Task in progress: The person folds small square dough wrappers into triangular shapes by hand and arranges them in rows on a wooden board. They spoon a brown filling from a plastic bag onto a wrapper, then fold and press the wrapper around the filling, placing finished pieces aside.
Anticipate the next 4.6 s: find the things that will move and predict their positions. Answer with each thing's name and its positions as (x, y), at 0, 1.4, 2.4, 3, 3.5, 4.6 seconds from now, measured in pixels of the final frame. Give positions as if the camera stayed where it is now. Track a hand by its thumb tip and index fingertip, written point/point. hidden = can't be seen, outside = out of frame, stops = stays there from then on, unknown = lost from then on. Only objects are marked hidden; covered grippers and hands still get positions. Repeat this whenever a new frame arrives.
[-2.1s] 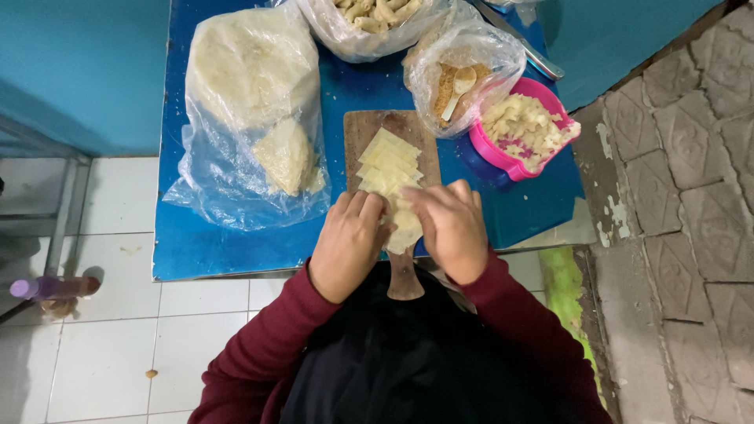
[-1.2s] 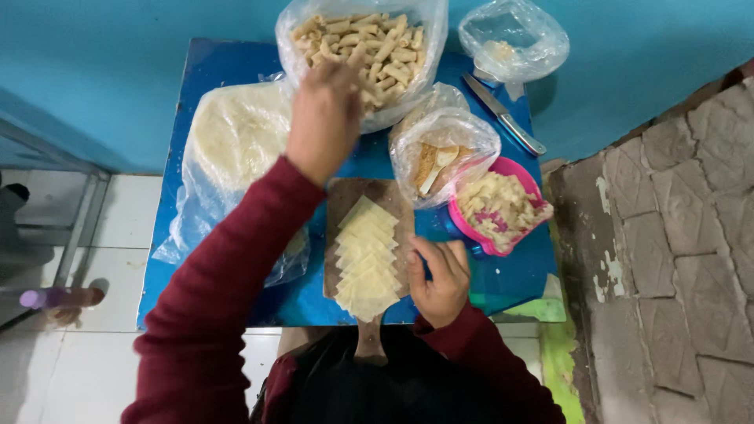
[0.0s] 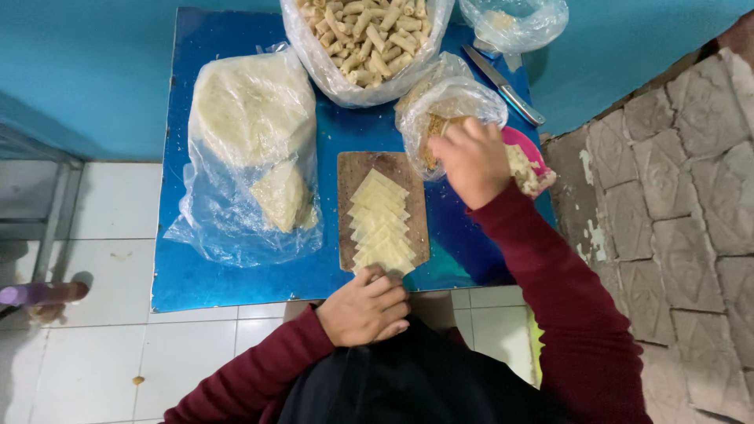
white plastic spoon: hidden (422, 201) (458, 138) (442, 138) stops
small dough wrapper: (384, 259) (384, 259) (384, 259) (385, 240) stops
left hand: (405, 326)/(401, 310) (352, 241)/(339, 235) (353, 242)/(346, 242) (371, 240)/(368, 236) (372, 246)/(373, 235) (369, 252)/(376, 235)
right hand: (441, 151)/(438, 149) (459, 187)/(448, 189) (472, 164)/(467, 147) (406, 234)/(398, 227) (393, 238)/(390, 219) (396, 242)/(391, 218)

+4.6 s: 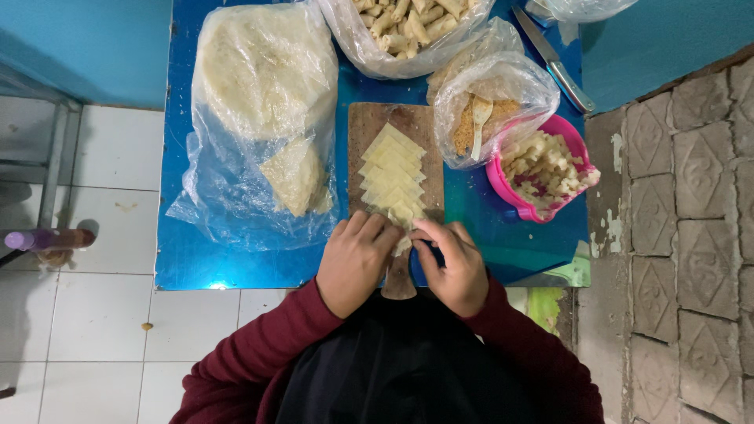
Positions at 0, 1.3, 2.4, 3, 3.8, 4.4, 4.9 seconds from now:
white plastic spoon: (478, 124) (478, 124) (478, 124) (478, 124) (478, 124) (490, 115) (500, 106)
small dough wrapper: (404, 239) (399, 227) (399, 224) (401, 213) hidden hidden hidden
left hand: (388, 249)/(397, 232) (386, 227)/(387, 222) (381, 225)/(387, 217) (382, 223)/(384, 203) (438, 50)/outside (383, 212)/(382, 190) (378, 228)/(371, 210)
right hand: (419, 242)/(417, 218) (411, 226)/(409, 222) (407, 220)/(410, 214) (418, 214)/(406, 192) (474, 175)/(470, 155) (512, 110)/(511, 98) (516, 106)/(519, 102)

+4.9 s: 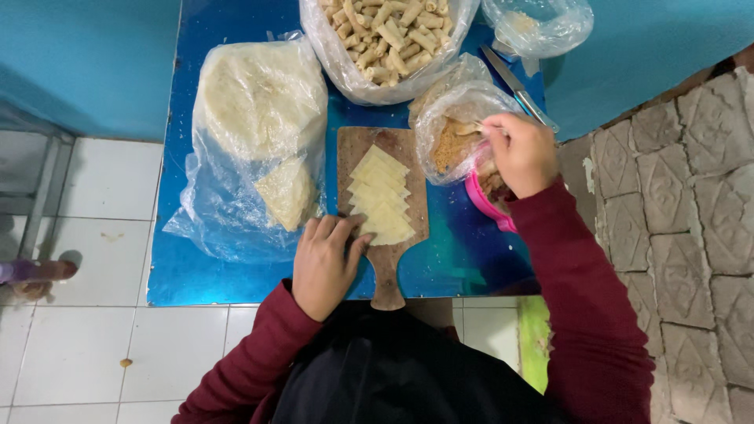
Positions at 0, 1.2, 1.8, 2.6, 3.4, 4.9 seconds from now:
white plastic spoon: (474, 127) (436, 198) (403, 233) (463, 161) stops
left hand: (366, 237)/(359, 220) (366, 233)/(357, 228) (369, 232)/(360, 222) (383, 227)/(386, 209) (379, 243)/(385, 224) (377, 229)/(374, 220)
right hand: (487, 125)/(489, 122) (476, 198)/(465, 195) (441, 258)/(428, 242) (404, 231)/(411, 223) (403, 237)/(403, 223) (397, 223)/(396, 220)

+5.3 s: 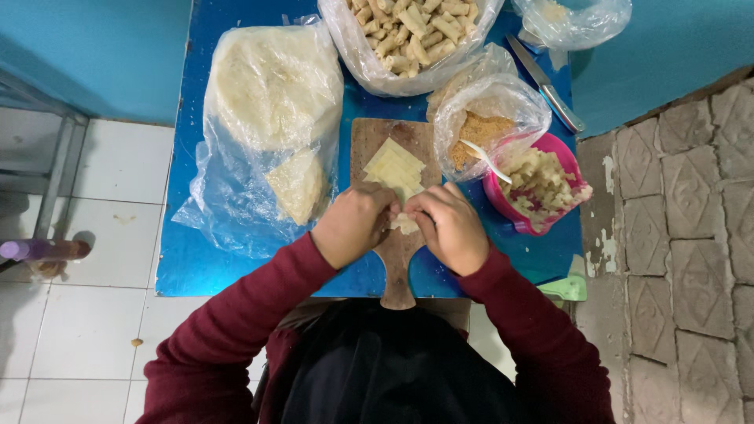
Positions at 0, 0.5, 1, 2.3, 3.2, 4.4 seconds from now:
white plastic spoon: (484, 159) (484, 159) (484, 159) (488, 152) (500, 132) (425, 208)
left hand: (387, 217)/(391, 211) (387, 215)/(387, 208) (384, 205)/(385, 199) (375, 215)/(377, 197) (386, 231)/(378, 210) (385, 219)/(378, 211)
right hand: (414, 215)/(411, 210) (408, 212)/(404, 206) (405, 206)/(399, 198) (491, 167)/(495, 134) (520, 124)/(513, 126) (452, 210)/(449, 206)

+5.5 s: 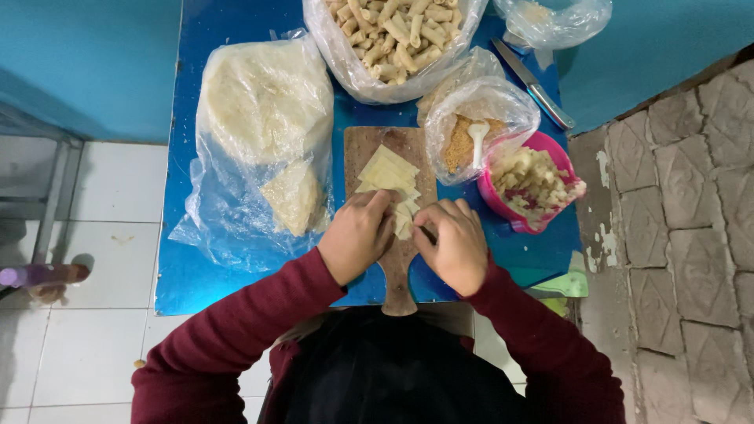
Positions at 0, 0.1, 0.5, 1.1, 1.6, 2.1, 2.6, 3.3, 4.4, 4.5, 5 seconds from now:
small dough wrapper: (403, 219) (403, 218) (400, 221) (399, 218) (396, 214) (395, 214) (393, 212) (394, 209) (417, 179) hidden hidden
left hand: (392, 219)/(396, 198) (389, 221)/(395, 198) (386, 229)/(393, 214) (392, 222)/(390, 212) (386, 216)/(388, 210) (385, 212)/(385, 207) (388, 213)/(386, 205) (384, 207)/(382, 199) (410, 187)/(411, 176) (425, 128)/(416, 108) (620, 296)/(647, 268)
right hand: (415, 231)/(420, 224) (413, 230)/(420, 219) (415, 226)/(410, 210) (410, 222)/(411, 216) (408, 211)/(404, 207) (404, 208)/(409, 208) (403, 213)/(403, 206) (398, 203)/(399, 197) (457, 179)/(450, 172) (476, 166)/(472, 158) (478, 167)/(479, 154)

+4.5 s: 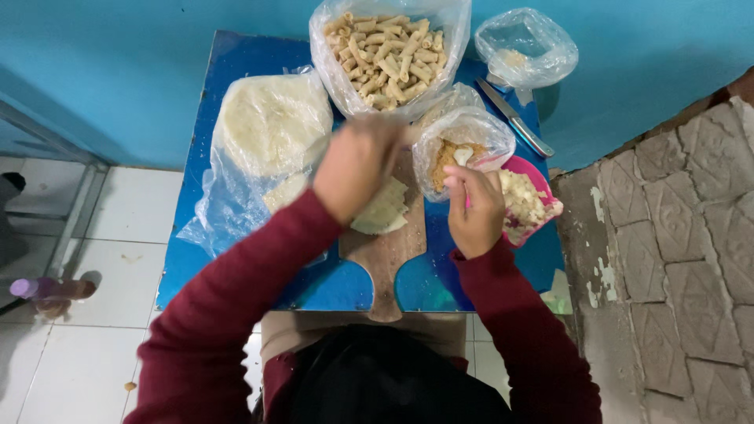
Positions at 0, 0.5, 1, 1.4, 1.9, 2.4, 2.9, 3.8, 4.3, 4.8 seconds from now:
white plastic spoon: (462, 159) (462, 159) (462, 159) (462, 159) (460, 161) (460, 161) (460, 161) (475, 150) (468, 147) (473, 156)
left hand: (404, 140)/(397, 124) (541, 255)/(572, 240) (516, 226)/(545, 221) (489, 369)/(514, 356) (483, 367)/(519, 356) (481, 395)/(514, 388) (477, 382)/(521, 372) (474, 387)/(505, 381) (477, 389)/(494, 384) (443, 406)/(458, 401)
right hand: (452, 177)/(449, 170) (456, 180)/(456, 168) (454, 184)/(457, 172) (442, 192)/(455, 176) (452, 185)/(459, 166) (452, 184)/(457, 168) (451, 184)/(454, 171) (470, 153)/(469, 148) (474, 154)/(469, 149) (485, 149)/(482, 149)

